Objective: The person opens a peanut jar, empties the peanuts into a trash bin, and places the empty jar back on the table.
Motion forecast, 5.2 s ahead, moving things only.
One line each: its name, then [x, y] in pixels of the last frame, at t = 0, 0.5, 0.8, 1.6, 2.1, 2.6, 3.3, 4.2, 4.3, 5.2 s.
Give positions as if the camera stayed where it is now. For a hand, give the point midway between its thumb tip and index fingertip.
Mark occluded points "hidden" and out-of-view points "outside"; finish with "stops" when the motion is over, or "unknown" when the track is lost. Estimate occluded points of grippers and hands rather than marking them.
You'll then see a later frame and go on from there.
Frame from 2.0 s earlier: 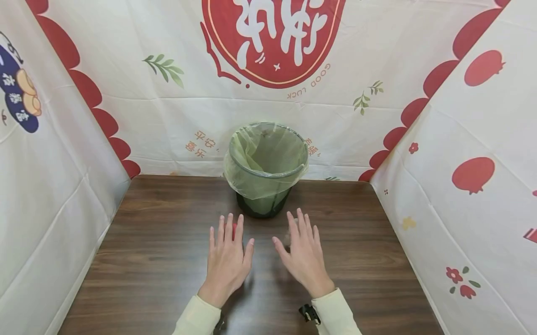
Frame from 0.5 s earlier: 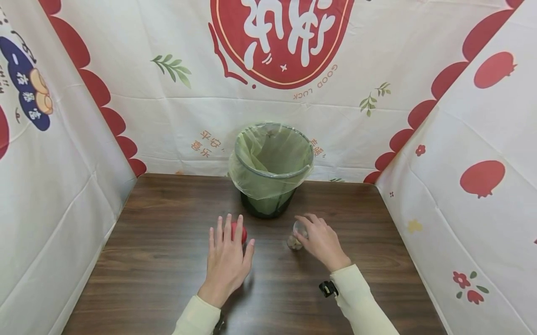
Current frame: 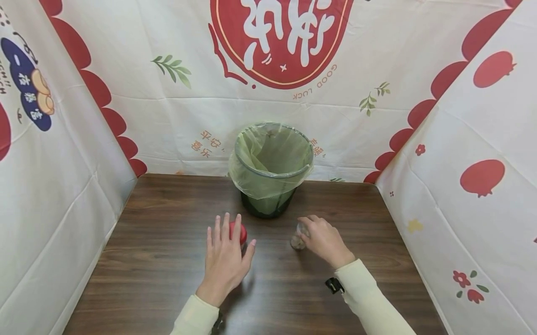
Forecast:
clear plastic jar: [298, 239] [300, 226] [294, 217] [273, 225] [269, 230] [266, 230] stops
translucent jar lid: [303, 229] [308, 218] [307, 212] [291, 222] [285, 226] [283, 226] stops
peanuts: [297, 243] [297, 229] [290, 220] [267, 226] [265, 232] [263, 232] stops
left hand: [256, 228] [254, 227] [255, 228] [271, 229] [275, 230] [272, 229] [271, 229] [266, 228] stops
right hand: [308, 227] [313, 216] [310, 210] [293, 219] [288, 222] [284, 220] [283, 226] stops

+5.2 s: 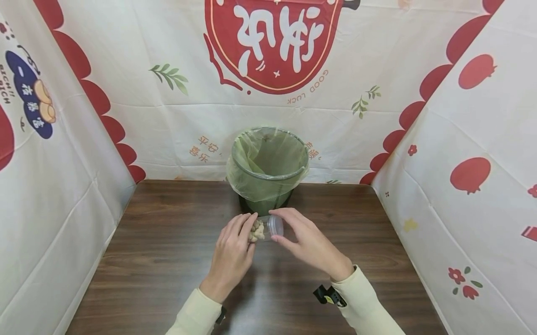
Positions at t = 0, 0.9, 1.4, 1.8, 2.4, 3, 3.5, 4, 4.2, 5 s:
translucent jar lid: [276, 226] [276, 227] [275, 228] [276, 228] [276, 228] [276, 228] [278, 228] [279, 228] [284, 225] [317, 205]
right hand: [279, 225] [280, 225] [280, 229] [281, 224] [280, 226] [280, 229] [281, 226] [283, 228] [287, 225] [320, 203]

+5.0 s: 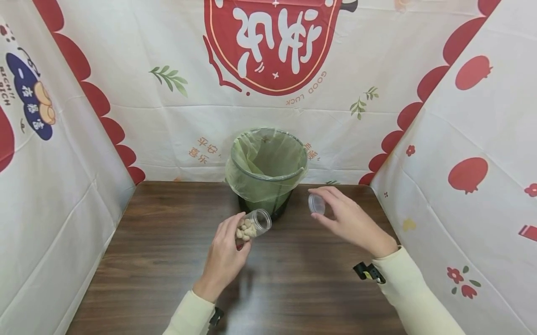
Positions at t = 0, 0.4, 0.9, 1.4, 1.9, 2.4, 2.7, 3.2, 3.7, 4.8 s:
clear plastic jar: [253, 225] [250, 225] [251, 224] [251, 224] [249, 224] [249, 223] [248, 222] [247, 222] [248, 221] [238, 216]
translucent jar lid: [316, 205] [330, 200] [333, 208] [339, 222] [346, 232] [347, 236] stops
peanuts: [246, 230] [244, 229] [244, 229] [245, 229] [243, 228] [242, 228] [242, 227] [240, 227] [241, 227] [232, 222]
left hand: [256, 227] [254, 226] [256, 226] [256, 226] [254, 226] [253, 225] [253, 224] [252, 224] [252, 223] [242, 218]
right hand: [319, 204] [335, 198] [338, 206] [348, 224] [356, 235] [358, 239] [357, 237] [356, 221] [347, 181] [310, 143]

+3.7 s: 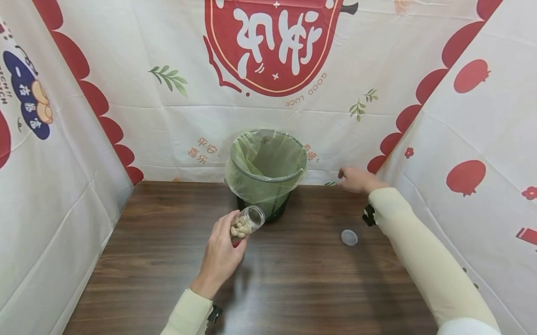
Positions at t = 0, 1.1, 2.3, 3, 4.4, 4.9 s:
clear plastic jar: [247, 222] [237, 217] [236, 136] [246, 111] [246, 137] [251, 136]
peanuts: [240, 228] [231, 223] [230, 140] [238, 113] hidden hidden
left hand: [251, 224] [241, 219] [241, 137] [247, 109] [248, 132] [254, 130]
right hand: [346, 182] [309, 144] [310, 148] stops

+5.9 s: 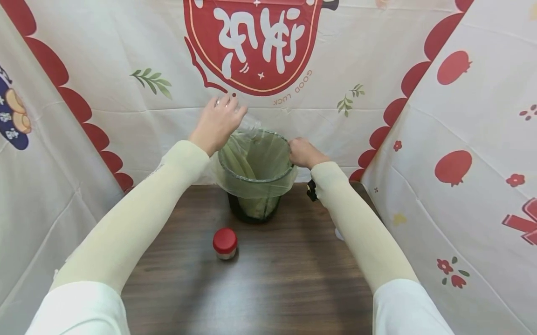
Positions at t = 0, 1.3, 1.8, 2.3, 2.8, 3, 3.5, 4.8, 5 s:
clear plastic jar: [246, 125] [243, 126] [240, 132] [234, 128] [228, 111] [228, 101] [217, 95] [178, 186] [177, 202]
left hand: [245, 119] [242, 120] [240, 128] [236, 118] [227, 105] [227, 96] [220, 101] [189, 187] [186, 203]
right hand: [299, 148] [298, 149] [298, 149] [297, 146] [298, 134] [298, 129] [301, 132] [306, 181] [305, 191]

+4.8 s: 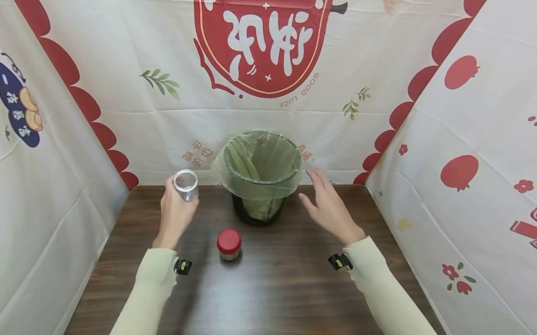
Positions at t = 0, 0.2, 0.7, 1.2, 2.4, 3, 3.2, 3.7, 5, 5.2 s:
clear plastic jar: [186, 186] [184, 202] [175, 226] [173, 240] stops
left hand: [195, 187] [192, 203] [183, 228] [179, 241] [176, 229] [208, 199] [223, 201] [238, 215] [231, 209] [232, 210]
right hand: [312, 183] [310, 193] [306, 210] [305, 216] [307, 215] [294, 208] [291, 208] [278, 208] [233, 247] [233, 250]

